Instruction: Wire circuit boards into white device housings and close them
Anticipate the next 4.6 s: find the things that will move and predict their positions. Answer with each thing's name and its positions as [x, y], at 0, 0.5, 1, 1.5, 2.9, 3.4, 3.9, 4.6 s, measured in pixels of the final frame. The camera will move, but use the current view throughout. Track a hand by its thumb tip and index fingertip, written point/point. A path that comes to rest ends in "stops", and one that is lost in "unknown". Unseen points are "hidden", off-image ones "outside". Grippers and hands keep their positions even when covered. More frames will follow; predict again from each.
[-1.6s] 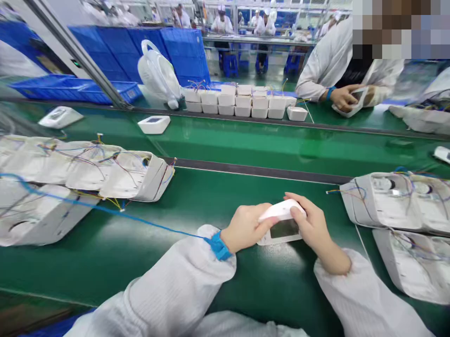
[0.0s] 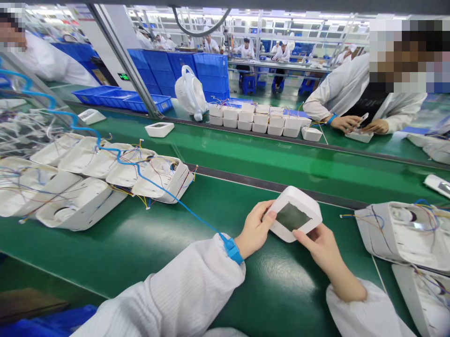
white device with display: [293, 213] [292, 231] [291, 228] [307, 210] [192, 138] stops
left hand: [275, 211]/[278, 201] [295, 246]/[285, 211] [294, 241]/[284, 212] [288, 240]/[286, 208] [288, 247]/[291, 236] stops
right hand: [294, 230]/[295, 220] [293, 237]/[291, 220] [292, 234]/[289, 220] [329, 206]/[321, 216] [299, 207]/[293, 206] stops

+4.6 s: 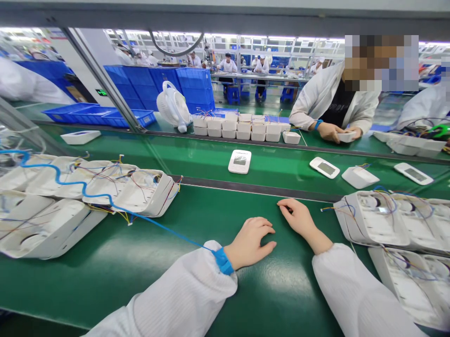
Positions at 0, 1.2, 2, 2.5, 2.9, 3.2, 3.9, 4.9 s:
white display front panel with circuit board: [324, 168] [324, 168] [324, 168] [280, 161] [240, 206] [245, 209] [237, 205] [264, 223]
white back housing with wires: [359, 177] [359, 177] [359, 177] [359, 177] [359, 177] [293, 168] [277, 230] [288, 242]
left hand: [274, 245]/[277, 235] [275, 247]/[276, 236] [266, 226]/[271, 226] [263, 218]/[266, 219] [258, 211]/[261, 203] [256, 212]/[259, 203] [245, 210]/[249, 198] [265, 234]/[272, 222]
right hand: [283, 206]/[277, 206] [283, 206]/[277, 206] [282, 187]/[281, 180] [284, 167]/[286, 167] [259, 203]/[263, 212] [287, 176]/[295, 167] [299, 218]/[307, 235] [282, 223]/[273, 219]

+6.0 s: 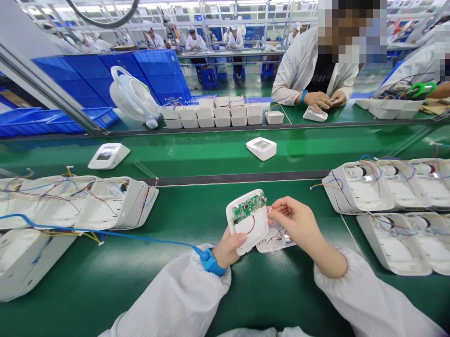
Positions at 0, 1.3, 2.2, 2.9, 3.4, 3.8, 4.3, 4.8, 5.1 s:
white display front panel with circuit board: [247, 220] [259, 229] [256, 228] [262, 212] [250, 216] stops
white back housing with wires: [276, 238] [276, 238] [276, 238] [276, 238] [272, 255] [274, 253] stops
left hand: [247, 235]/[264, 212] [261, 240]/[272, 229] [260, 238]/[275, 228] [275, 238]/[264, 201] [256, 243]/[256, 201] [262, 245]/[257, 201] [263, 245]/[264, 205] [258, 240]/[260, 203] [259, 237]/[264, 204]
right hand: [270, 211]/[271, 212] [268, 221]/[266, 203] [267, 220]/[265, 202] [269, 224]/[259, 226] [272, 227]/[273, 232] [275, 230]/[269, 225] [263, 221]/[263, 223] stops

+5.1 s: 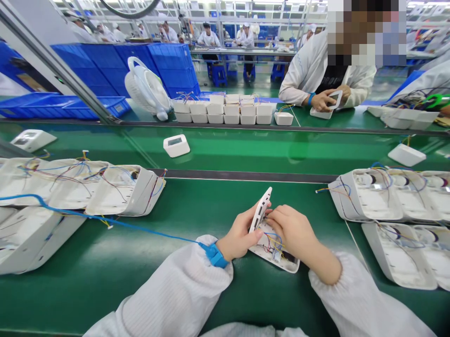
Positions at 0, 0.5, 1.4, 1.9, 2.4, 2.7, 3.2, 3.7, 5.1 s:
white display front panel with circuit board: [261, 212] [262, 213] [262, 214] [262, 214] [265, 218] [272, 222] [283, 237] [285, 238] [280, 236]
white back housing with wires: [277, 250] [278, 249] [280, 236] [282, 239] [286, 243] [288, 247] [286, 246] [286, 246] [277, 218]
left hand: [264, 234]/[270, 203] [265, 236]/[270, 204] [269, 239]/[266, 199] [269, 241]/[265, 199] [274, 246]/[269, 200] [278, 249]/[275, 203] [277, 267]/[290, 223] [282, 261]/[282, 217] [270, 229]/[271, 212]
right hand: [270, 218]/[267, 222] [268, 219]/[267, 224] [283, 212]/[280, 216] [277, 230]/[272, 234] [277, 224]/[274, 230] [281, 222]/[276, 226] [289, 209]/[283, 210] [280, 201]/[277, 197] [276, 211]/[279, 208]

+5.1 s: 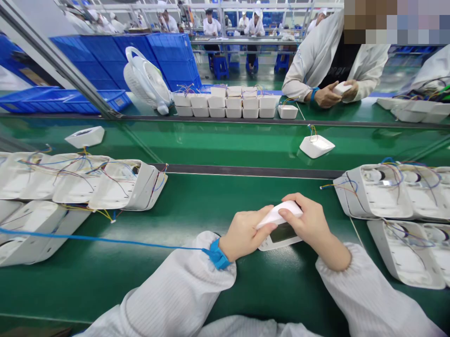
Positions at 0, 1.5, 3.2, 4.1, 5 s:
white display front panel with circuit board: [283, 232] [269, 217] [209, 138] stops
white back housing with wires: [281, 214] [267, 206] [214, 145] stops
white back housing with wires: [316, 146] [316, 146] [316, 146] [237, 169] [240, 303]
left hand: [273, 225]/[274, 208] [274, 223]/[257, 193] [267, 215]/[269, 200] [218, 180]/[227, 175] outside/[247, 247]
right hand: [280, 207]/[283, 204] [271, 221]/[268, 199] [300, 156]/[303, 152] [254, 178]/[255, 176] [235, 217]/[249, 226]

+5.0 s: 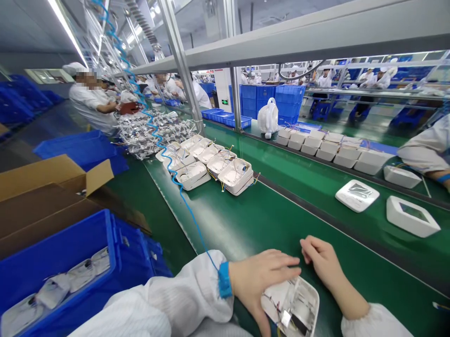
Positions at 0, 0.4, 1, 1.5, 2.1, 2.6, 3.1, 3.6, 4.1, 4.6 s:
white back housing with wires: [291, 304] [244, 237] [190, 169] [192, 170] [192, 171] [189, 171] [189, 171] hidden hidden hidden
left hand: outside/[305, 272] [237, 256]/[246, 220] [190, 175]/[184, 160] [195, 173]/[187, 159] [196, 169]/[191, 159] [171, 173]/[168, 163] [279, 247]/[292, 232] [321, 237]/[326, 226] stops
right hand: [300, 240]/[307, 259] [298, 237]/[303, 254] [293, 242]/[301, 256] [292, 243]/[300, 258] [291, 244]/[300, 257] [297, 241]/[303, 255] [339, 235]/[337, 246] [327, 233]/[329, 240] stops

